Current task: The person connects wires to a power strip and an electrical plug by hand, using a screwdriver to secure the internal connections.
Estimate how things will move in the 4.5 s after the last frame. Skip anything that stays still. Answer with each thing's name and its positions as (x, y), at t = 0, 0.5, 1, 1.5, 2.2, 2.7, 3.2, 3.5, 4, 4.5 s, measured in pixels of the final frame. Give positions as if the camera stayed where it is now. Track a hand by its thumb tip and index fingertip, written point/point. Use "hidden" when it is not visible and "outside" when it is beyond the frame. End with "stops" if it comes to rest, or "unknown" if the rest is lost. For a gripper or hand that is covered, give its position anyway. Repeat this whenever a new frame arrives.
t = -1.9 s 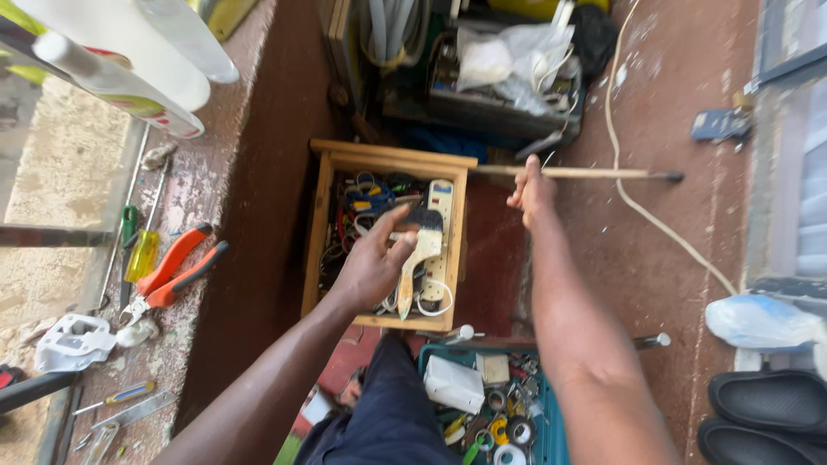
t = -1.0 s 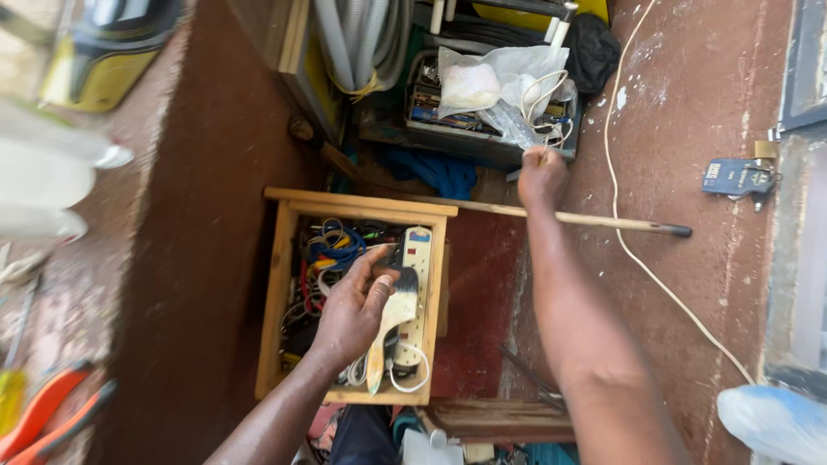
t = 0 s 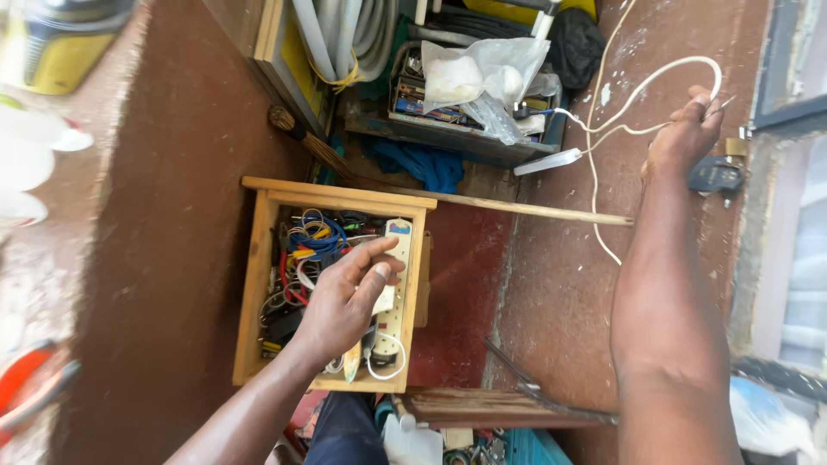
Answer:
white power strip with cord: (548, 163) (713, 324) outside outside outside outside (250, 326) (96, 460) stops
black plug with blue-taped cord: (521, 111) (681, 230) hidden hidden outside outside outside outside outside (203, 464)
left hand: (383, 270)/(392, 243) (442, 344)/(445, 294) outside/(469, 402) outside/(394, 447) outside (194, 426)/(181, 402) (280, 357)/(244, 328) outside outside outside
right hand: (702, 100)/(692, 92) outside/(808, 137) (814, 301)/(757, 296) outside outside outside outside outside outside (190, 452)/(202, 455)

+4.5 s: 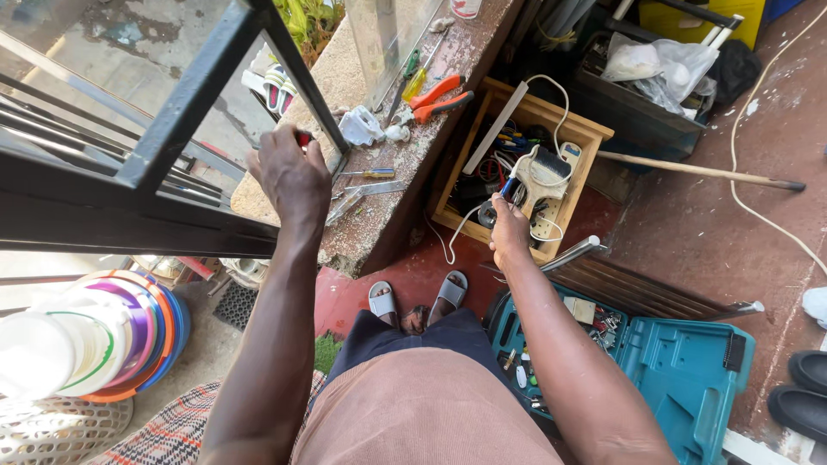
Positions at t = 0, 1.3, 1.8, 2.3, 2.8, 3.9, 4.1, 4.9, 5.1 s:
open black and red plug: (302, 138) (464, 232) (446, 233) (446, 232) (450, 237) (439, 215) (435, 215) (428, 214) (427, 214)
small yellow-handled screwdriver: hidden (503, 239) (482, 234) (482, 231) (481, 225) (485, 211) (486, 207) (463, 220) (462, 218)
left hand: (315, 146)/(302, 137) (482, 238)/(471, 222) (475, 236)/(463, 221) (474, 235)/(461, 219) (481, 243)/(467, 232) (464, 230)/(460, 188) (461, 231)/(454, 182) (427, 193)/(442, 178) (423, 198)/(443, 177)
right hand: (497, 194)/(493, 207) (495, 242)/(491, 228) (475, 238)/(472, 224) (470, 235)/(470, 220) (489, 226)/(480, 222) (472, 221)/(461, 213) (473, 215)/(463, 205) (452, 219)/(456, 211) (452, 217)/(454, 209)

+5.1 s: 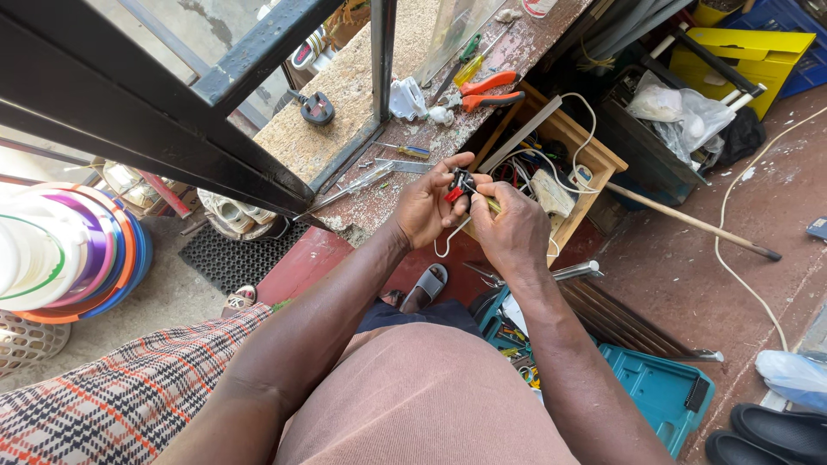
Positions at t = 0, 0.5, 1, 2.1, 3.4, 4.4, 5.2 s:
open black and red plug: (460, 185) (458, 183) (454, 185) (447, 176) hidden hidden (471, 207)
small yellow-handled screwdriver: (487, 200) (486, 201) (481, 196) (483, 197) (460, 208) (478, 215) (532, 219)
left hand: (449, 173)/(472, 158) (446, 164)/(467, 150) (440, 154)/(466, 165) (441, 150)/(456, 159) (440, 161)/(457, 182) (462, 176)/(474, 195) (460, 181)/(488, 187)
right hand: (478, 197)/(480, 190) (475, 196)/(481, 191) (465, 192)/(471, 185) (470, 195)/(468, 186) (449, 186)/(448, 173) (466, 199)/(470, 189) (512, 214)/(507, 209)

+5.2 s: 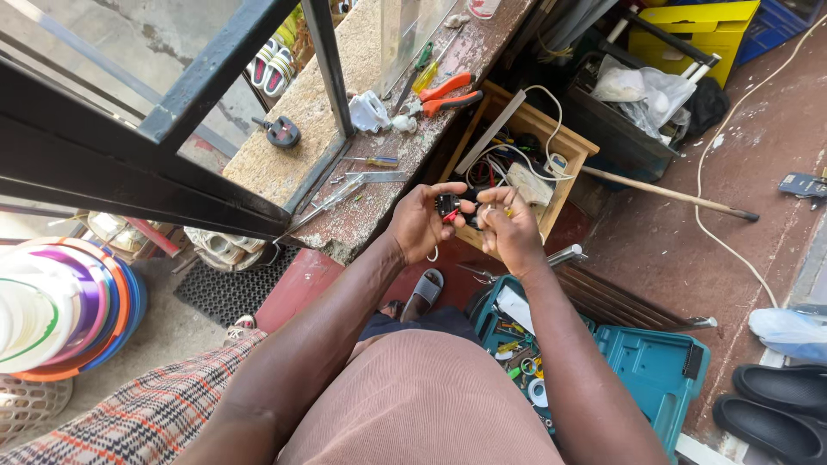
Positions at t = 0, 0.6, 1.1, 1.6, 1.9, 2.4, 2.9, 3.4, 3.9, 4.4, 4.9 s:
black plug with blue-taped cord: hidden hidden (504, 212) (494, 223) (498, 214) (478, 199) (461, 195) (470, 198) (482, 192) stops
open black and red plug: (450, 208) (455, 239) (468, 233) (480, 228) (488, 225) hidden hidden hidden hidden hidden hidden
small yellow-handled screwdriver: (509, 211) (494, 237) (529, 193) (528, 205) (527, 214) (533, 205) (516, 201) (517, 207) (515, 199) (522, 177) (529, 185)
left hand: (435, 184)/(463, 187) (455, 200)/(465, 222) (459, 224)/(470, 223) (457, 230)/(465, 235) (486, 192)/(499, 213) (468, 171)/(484, 199) (451, 168)/(475, 200) (459, 171)/(483, 199) (464, 168)/(493, 182) (462, 166)/(493, 176) (468, 169)/(492, 174)
right hand: (489, 209)/(483, 205) (481, 228)/(478, 226) (517, 193)/(521, 187) (505, 224)/(508, 231) (511, 219)/(509, 223) (503, 203)/(499, 195) (490, 202)/(486, 195) (490, 201)/(489, 193) (486, 193)/(497, 189) (485, 193)/(500, 186) (500, 186)/(498, 177)

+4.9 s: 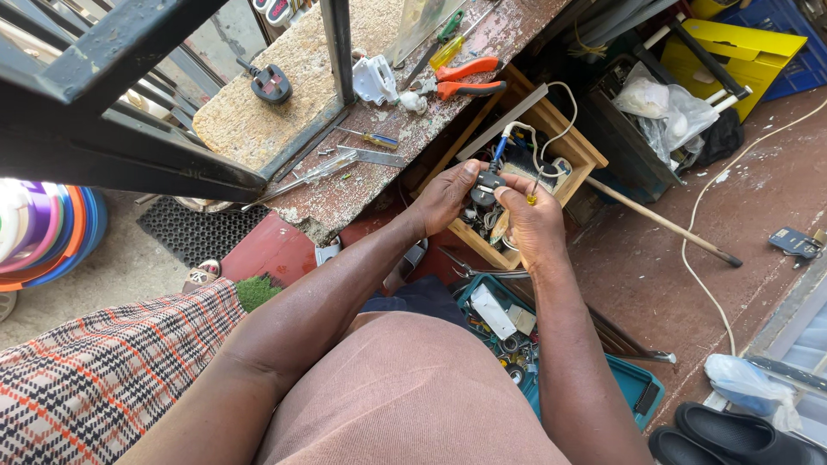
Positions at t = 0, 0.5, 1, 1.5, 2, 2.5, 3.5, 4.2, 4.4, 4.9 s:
black plug with blue-taped cord: (486, 189) (479, 184) (467, 176) (467, 173) (465, 172) (464, 173) (461, 169) (465, 161) (467, 158) (474, 165)
open black and red plug: hidden hidden hidden hidden hidden hidden hidden (448, 180) (456, 179) (477, 177)
small yellow-handled screwdriver: (532, 196) (519, 199) (508, 184) hidden hidden hidden hidden hidden hidden hidden
left hand: (473, 163)/(496, 173) (471, 194)/(481, 174) (459, 181)/(469, 163) (461, 176)/(469, 163) (462, 176)/(469, 159) (462, 179)/(468, 164) (453, 176)/(466, 155) (452, 164)/(471, 143) (454, 162)/(476, 142) (469, 176)/(478, 144)
right hand: (502, 191)/(502, 180) (487, 195)/(491, 175) (501, 192)/(500, 198) (485, 189)/(487, 197) (483, 186)/(484, 183) (479, 187)/(481, 184) (470, 176)/(474, 167) (444, 192)/(454, 185) (445, 186)/(457, 182) (488, 180)/(491, 182)

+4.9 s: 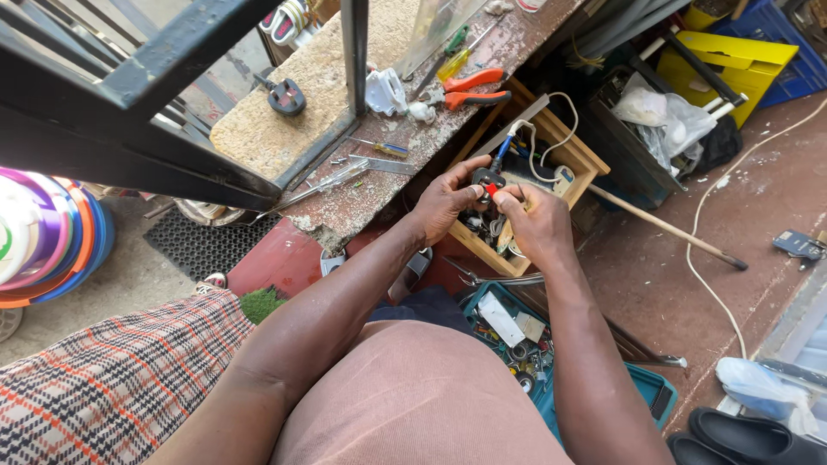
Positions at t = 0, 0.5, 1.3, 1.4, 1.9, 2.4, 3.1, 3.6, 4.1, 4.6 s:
black plug with blue-taped cord: (487, 180) (490, 181) (492, 183) (493, 184) (492, 183) (490, 187) (491, 180) (487, 167) (488, 164) (481, 163)
open black and red plug: (490, 191) (490, 190) (488, 191) (492, 192) (495, 191) (489, 195) (493, 189) (487, 177) stops
left hand: (482, 190)/(490, 159) (485, 196)/(493, 163) (486, 191)/(494, 168) (486, 189)/(493, 167) (489, 193)/(491, 172) (485, 193)/(488, 175) (487, 191)/(490, 167) (476, 178)/(486, 150) stops
right hand: (501, 194)/(504, 196) (497, 196)/(505, 197) (498, 194)/(508, 179) (498, 196)/(507, 178) (500, 200)/(506, 182) (494, 198)/(496, 184) (497, 195)/(500, 177) (498, 182)/(504, 171) (493, 183)/(498, 173) (492, 179)/(489, 179)

